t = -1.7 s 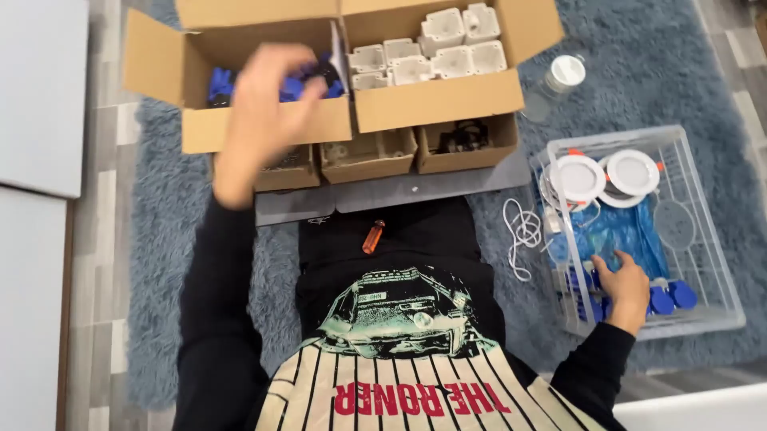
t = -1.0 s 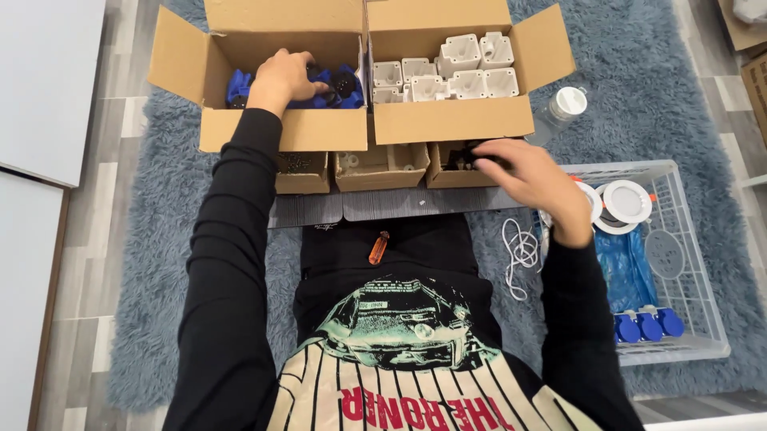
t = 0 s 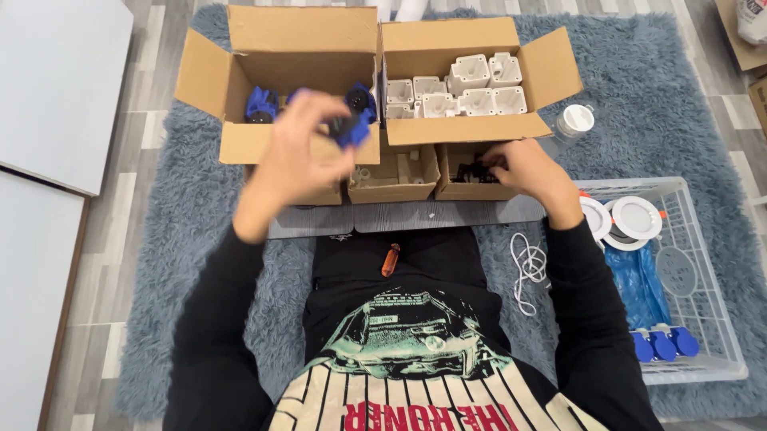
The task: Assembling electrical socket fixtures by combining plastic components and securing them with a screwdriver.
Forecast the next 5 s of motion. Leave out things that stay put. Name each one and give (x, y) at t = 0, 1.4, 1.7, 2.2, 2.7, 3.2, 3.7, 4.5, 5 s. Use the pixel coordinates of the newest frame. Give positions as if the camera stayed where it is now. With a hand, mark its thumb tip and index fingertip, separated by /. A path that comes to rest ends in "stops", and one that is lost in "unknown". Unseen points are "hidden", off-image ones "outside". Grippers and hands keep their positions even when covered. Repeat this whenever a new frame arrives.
blue socket with black core: (348, 129) (387, 225) (389, 223) (394, 222) (397, 216) stops
thin black gasket: (482, 164) (419, 243) (419, 243) (419, 241) (419, 242) (417, 244) (419, 248) stops
left hand: (356, 147)/(351, 112) (403, 234)/(390, 219) (405, 236)/(392, 217) (399, 235)/(397, 213) (403, 233)/(401, 207) (402, 244)/(408, 223) (408, 248)/(411, 248) (401, 247)/(403, 246) (406, 248)/(410, 250)
right hand: (494, 170)/(489, 161) (437, 241)/(432, 235) (436, 241)/(431, 236) (436, 241)/(432, 235) (435, 241)/(431, 236) (434, 243)/(430, 238) (425, 250)/(426, 243) stops

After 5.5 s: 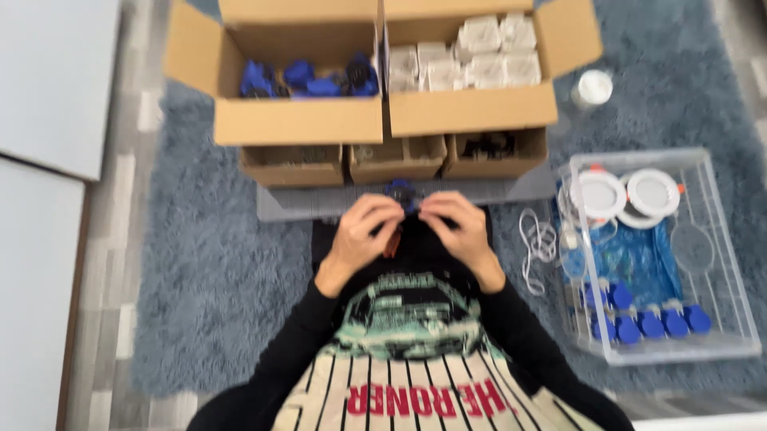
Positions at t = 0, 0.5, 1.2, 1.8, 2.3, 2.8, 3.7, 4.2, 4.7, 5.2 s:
blue socket with black core: (401, 194) (401, 194) (403, 200) (402, 199) (401, 199) (401, 197) (410, 217) (413, 222) (415, 227) (413, 232)
left hand: (398, 213)/(402, 215) (391, 204)/(397, 203) (392, 205)/(395, 207) (394, 210)/(394, 213) (402, 216)/(388, 192) (405, 214)/(387, 189) (411, 233)/(400, 205) (409, 235)/(410, 213) (405, 229)/(407, 219) (404, 229)/(405, 218)

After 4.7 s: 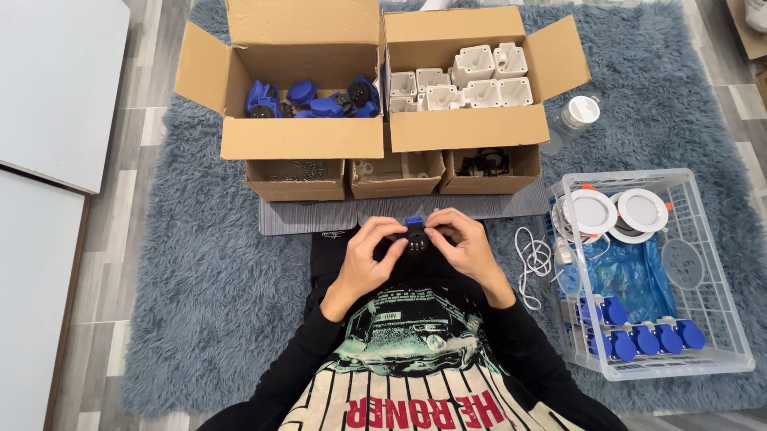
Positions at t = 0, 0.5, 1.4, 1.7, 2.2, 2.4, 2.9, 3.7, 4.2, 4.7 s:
blue socket with black core: (415, 236) (413, 241) (408, 247) (404, 247) (391, 232) (386, 229) (386, 228) (382, 232) (388, 253) (419, 270)
thin black gasket: (415, 231) (413, 235) (411, 239) (408, 239) (391, 227) (387, 223) (386, 222) hidden hidden hidden
white plastic housing: (442, 98) (442, 98) (442, 98) (442, 98) (442, 98) (442, 98) (442, 98) (497, 116) (423, 278) (438, 272)
left hand: (405, 239)/(407, 229) (403, 239)/(404, 228) (396, 249)/(405, 226) (397, 250)/(404, 222) (385, 234)/(389, 210) (378, 230)/(381, 206) (385, 235)/(384, 208) (397, 254)/(377, 215) (402, 279)/(391, 235) (423, 288)/(419, 255)
right hand: (429, 230)/(427, 225) (427, 237)/(426, 233) (423, 238)/(421, 234) (423, 230)/(418, 227) (489, 173)/(490, 169) (521, 142)/(525, 137) (483, 84)/(484, 69) (521, 91)/(506, 96) (429, 297)/(415, 259) (416, 293)/(416, 253)

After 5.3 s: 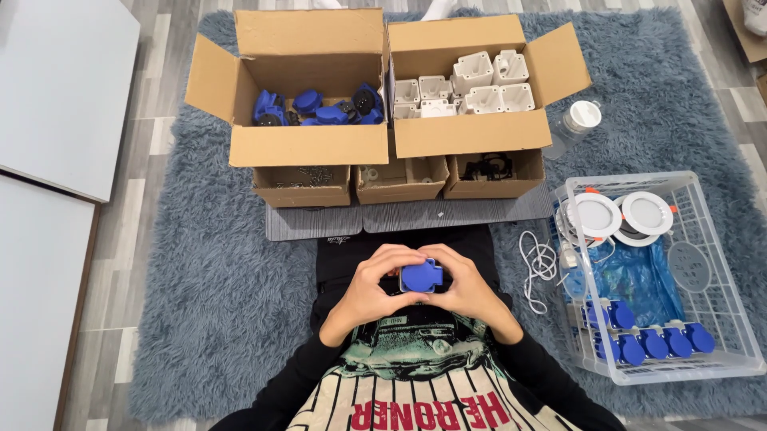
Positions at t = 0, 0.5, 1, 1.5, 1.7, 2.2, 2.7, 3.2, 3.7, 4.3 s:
blue socket with black core: (421, 277) (398, 268) (382, 264) stops
white plastic housing: (431, 274) (393, 250) stops
small white cable gland: hidden hidden hidden hidden hidden hidden hidden (422, 208) (410, 251) (410, 253)
left hand: (426, 297)/(423, 261) (414, 273)/(402, 234) (396, 267)/(390, 234) (389, 261)/(382, 232) (394, 263)/(384, 233) (392, 260)/(385, 234) (394, 260)/(388, 234) (387, 255)/(384, 232) (385, 253)/(382, 233) (393, 254)/(386, 233)
right hand: (417, 296)/(417, 260) (403, 279)/(394, 244) (381, 193)/(389, 184) (364, 176)/(388, 192) (367, 177)/(393, 188) (366, 177)/(400, 187) (394, 184)/(394, 179) (421, 218)/(420, 199) (415, 259)/(412, 245) (415, 258)/(411, 249)

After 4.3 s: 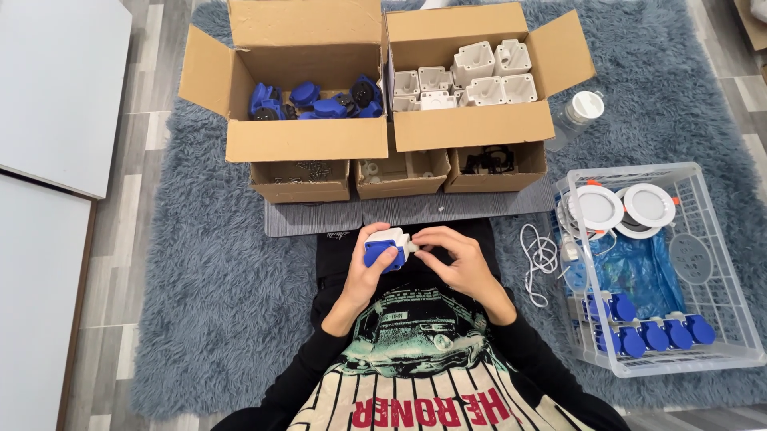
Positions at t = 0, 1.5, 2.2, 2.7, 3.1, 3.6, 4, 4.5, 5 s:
blue socket with black core: (382, 255) (409, 278) (396, 221) (397, 206) (397, 206) (399, 206) (401, 205) (397, 207) (393, 211)
white plastic housing: (394, 241) (407, 256) (387, 213) (388, 213) (392, 215) (395, 218) (398, 219) (395, 221) (392, 222)
small white cable gland: (412, 247) hidden hidden (402, 191) (402, 192) hidden hidden hidden hidden
orange-handled screwdriver: hidden hidden (393, 265) (419, 253) (442, 243) (470, 247) (495, 252) (491, 199) (367, 166)
left hand: (395, 247)/(388, 227) (427, 282)/(411, 243) (411, 235)/(393, 201) (413, 227)/(388, 193) (414, 229)/(387, 193) (414, 229)/(387, 194) (409, 235)/(381, 195) (404, 234)/(380, 195) (403, 237)/(380, 196)
right hand: (418, 252)/(413, 242) (428, 236)/(418, 257) (397, 272)/(394, 265) (414, 257)/(414, 244) (435, 252)/(437, 236) (468, 253)/(481, 244) (500, 257)/(512, 239) (512, 206)/(530, 193) (355, 177)/(367, 159)

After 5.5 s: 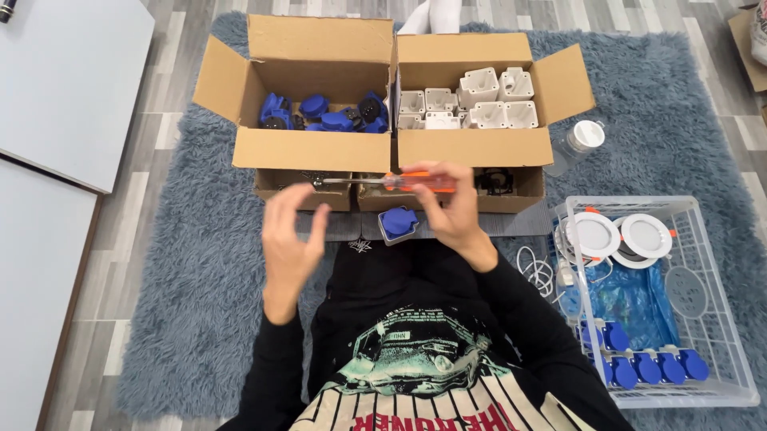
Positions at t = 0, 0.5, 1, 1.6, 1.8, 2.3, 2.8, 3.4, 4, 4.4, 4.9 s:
orange-handled screwdriver: (405, 182) (435, 180) (458, 177) (476, 193) (482, 195) (486, 199) (481, 205) (502, 165) (477, 154) (468, 157) (470, 161)
small metal screw: (318, 181) (334, 176) (339, 171) (344, 189) (347, 188) (351, 190) (354, 192) (415, 206) (408, 208) stops
left hand: (325, 207)/(314, 188) (332, 176)/(339, 171) (333, 165)/(324, 157) (335, 186)/(329, 184) (337, 188)/(331, 186) (340, 188)/(336, 185) (341, 190)/(336, 186) (400, 220)/(384, 196) (417, 238)/(397, 212) (415, 240)/(400, 215) (412, 242)/(400, 215)
right hand: (411, 185)/(428, 172) (450, 182)/(466, 172) (478, 177)/(494, 168) (515, 194)/(524, 183) (525, 197)/(532, 186) (523, 203)/(538, 192) (500, 216)/(529, 199) (499, 164)/(554, 116) (474, 155)/(506, 105) (465, 161)/(493, 112) (466, 160)/(494, 116)

